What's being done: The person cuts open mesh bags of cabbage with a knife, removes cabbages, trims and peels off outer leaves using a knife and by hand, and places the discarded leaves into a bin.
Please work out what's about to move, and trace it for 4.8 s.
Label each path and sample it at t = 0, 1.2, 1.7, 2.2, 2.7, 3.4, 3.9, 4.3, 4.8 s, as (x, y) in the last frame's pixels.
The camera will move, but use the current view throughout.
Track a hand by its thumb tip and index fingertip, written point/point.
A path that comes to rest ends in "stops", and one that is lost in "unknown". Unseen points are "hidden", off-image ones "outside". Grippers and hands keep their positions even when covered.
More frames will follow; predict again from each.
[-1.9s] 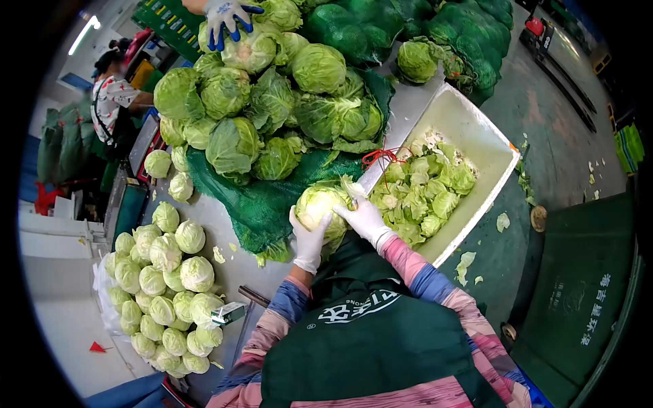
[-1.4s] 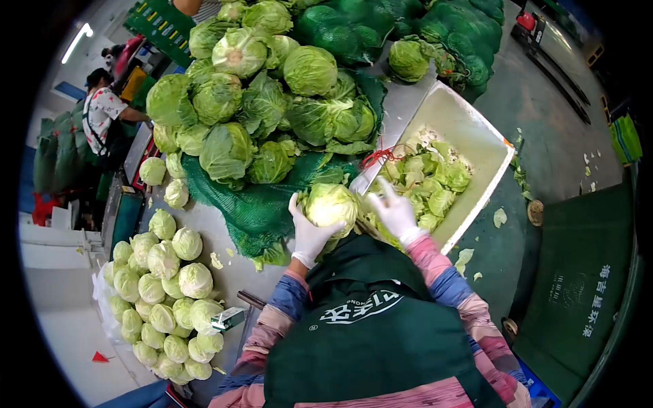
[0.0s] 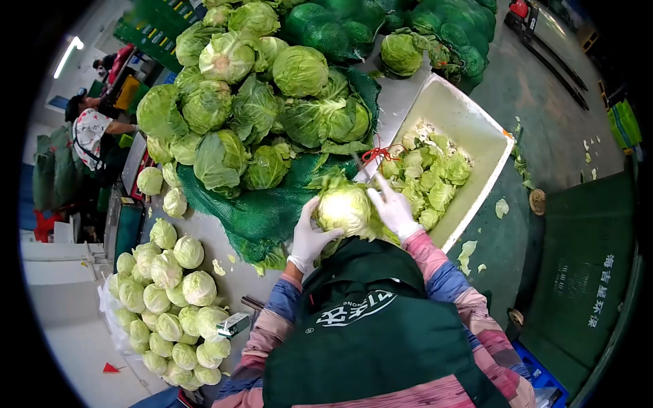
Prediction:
pale green cabbage: (344, 210) (342, 209) (343, 211) (330, 215) (335, 220) (350, 213) (342, 202) (338, 197) (327, 211)
knife: (363, 171) (387, 181) (373, 173) (334, 176) (375, 179) (366, 171) (348, 190) (332, 188) (338, 180)
left hand: (343, 231)/(317, 198) (348, 225)/(315, 194) (342, 227)/(312, 196) (327, 208)/(316, 212) (336, 214)/(315, 204) (352, 234)/(327, 192) (346, 220)/(316, 187) (356, 214)/(319, 184) (334, 231)/(308, 204)
right hand: (369, 192)/(376, 175) (383, 187)/(393, 178) (365, 192)/(378, 190) (325, 203)/(365, 169) (369, 192)/(393, 185) (365, 188)/(379, 189) (355, 203)/(362, 173) (346, 198)/(349, 174) (359, 189)/(385, 162)

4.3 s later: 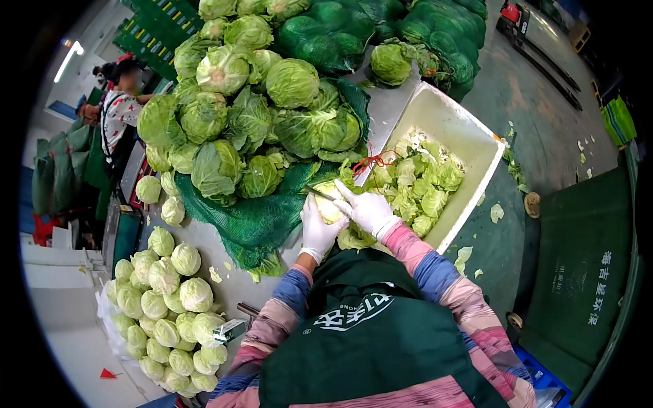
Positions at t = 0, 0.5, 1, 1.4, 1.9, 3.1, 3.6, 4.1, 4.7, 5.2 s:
pale green cabbage: (328, 203) (317, 218) (318, 216) (316, 213) (282, 210) (166, 236) (143, 232) stops
large green cabbage: (161, 120) (161, 120) (161, 120) (161, 120) (161, 120) (161, 120) (161, 120) (160, 122) (159, 126) (205, 161)
knife: (323, 195) (329, 188) (335, 181) (332, 175) (432, 172) (364, 204) (349, 209) (354, 205) (364, 203) hidden
left hand: (347, 220)/(311, 192) (326, 237)/(301, 211) (323, 240)/(297, 210) (328, 229)/(295, 204) (241, 227)/(280, 203) (150, 245)/(161, 235) (220, 165)/(190, 161) (154, 105)/(141, 125) (136, 141)/(144, 132) (166, 186)/(186, 160)
right hand: (337, 204)/(339, 182) (349, 196)/(375, 170) (337, 202)/(340, 191) (327, 195)/(336, 197) (419, 193)/(436, 184) (359, 214)/(365, 218) (348, 225)/(352, 228) (354, 223)/(357, 224) (363, 222)/(368, 223) (295, 184)/(307, 146)

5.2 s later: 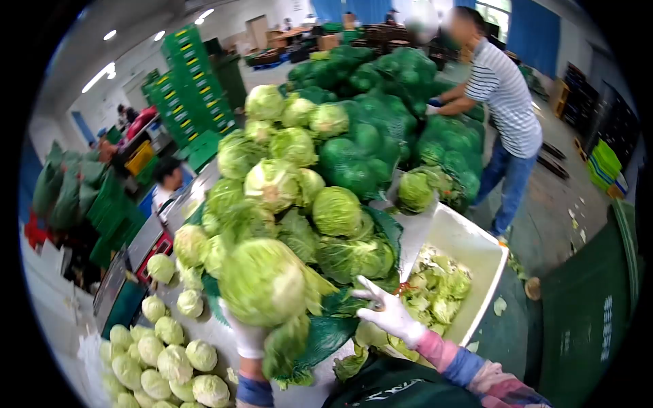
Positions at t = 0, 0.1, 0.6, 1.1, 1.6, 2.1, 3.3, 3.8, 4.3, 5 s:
large green cabbage: (263, 283) (333, 307) (353, 323) (362, 325) (365, 326) (364, 323) (364, 332) (359, 331) (358, 334) (352, 335)
knife: hidden hidden hidden (419, 295) (394, 325) (386, 319) (387, 326) (375, 326) (361, 326) (364, 322)
left hand: (227, 304)/(244, 278) (290, 319)/(313, 299) (370, 336)/(351, 309) (370, 338)/(347, 301) (378, 336)/(348, 304) (375, 331)/(347, 302) (372, 340)/(339, 318) (370, 341)/(340, 318) (363, 343)/(344, 316) (353, 345)/(341, 332)
right hand: (360, 316)/(365, 281) (358, 319)/(367, 278) (371, 324)/(371, 306) (428, 315)/(427, 304) (398, 336)/(402, 330) (389, 329)/(394, 327) (389, 345)/(389, 319) (387, 338)/(381, 321) (374, 335)/(372, 312) (373, 334)/(375, 314)

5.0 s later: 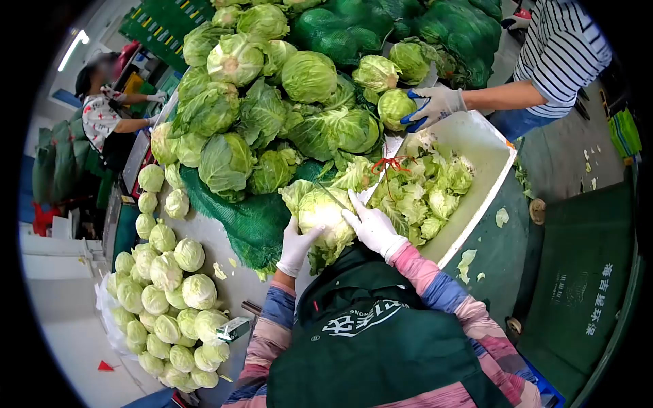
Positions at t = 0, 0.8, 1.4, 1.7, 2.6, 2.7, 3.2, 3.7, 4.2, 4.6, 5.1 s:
large green cabbage: (325, 215) (325, 216) (329, 211) (336, 203) (335, 207) (334, 206) (347, 210) (341, 214) (343, 206) (343, 202) (351, 218)
knife: (336, 199) (327, 186) (384, 173) (332, 194) (345, 182) (341, 188) (348, 182) (356, 176) (344, 180) (351, 178) (359, 176)
left hand: (322, 227)/(312, 211) (321, 228)/(306, 207) (340, 231)/(294, 197) (354, 225)/(308, 187) (334, 228)/(305, 189) (350, 224)/(312, 195) (361, 233)/(316, 197) (355, 226)/(309, 208) (367, 219)/(323, 190) (355, 221)/(312, 188) (351, 247)/(327, 199)
right hand: (345, 214)/(350, 191) (331, 213)/(342, 174) (374, 197)/(383, 182) (344, 206)/(345, 177) (352, 199)/(355, 178) (350, 204)/(356, 182) (358, 188)/(358, 172) (359, 199)/(376, 160) (353, 193)/(362, 176) (350, 188)/(348, 167) (374, 192)/(383, 179)

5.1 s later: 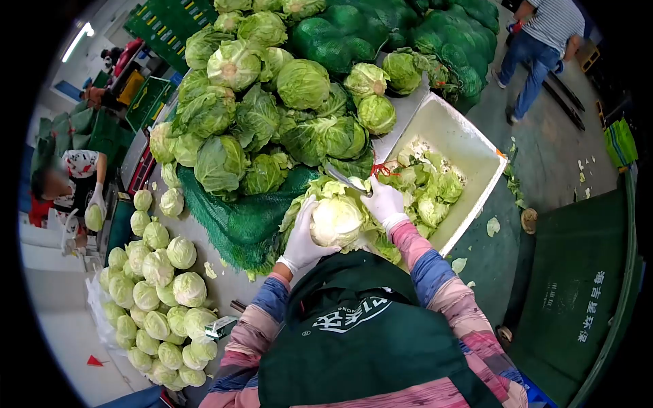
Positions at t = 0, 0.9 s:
large green cabbage: (338, 220) (289, 231)
knife: (347, 181) (416, 184)
left hand: (337, 248)/(314, 201) (273, 236)/(294, 220)
right hand: (361, 196)/(371, 184) (407, 194)/(417, 189)

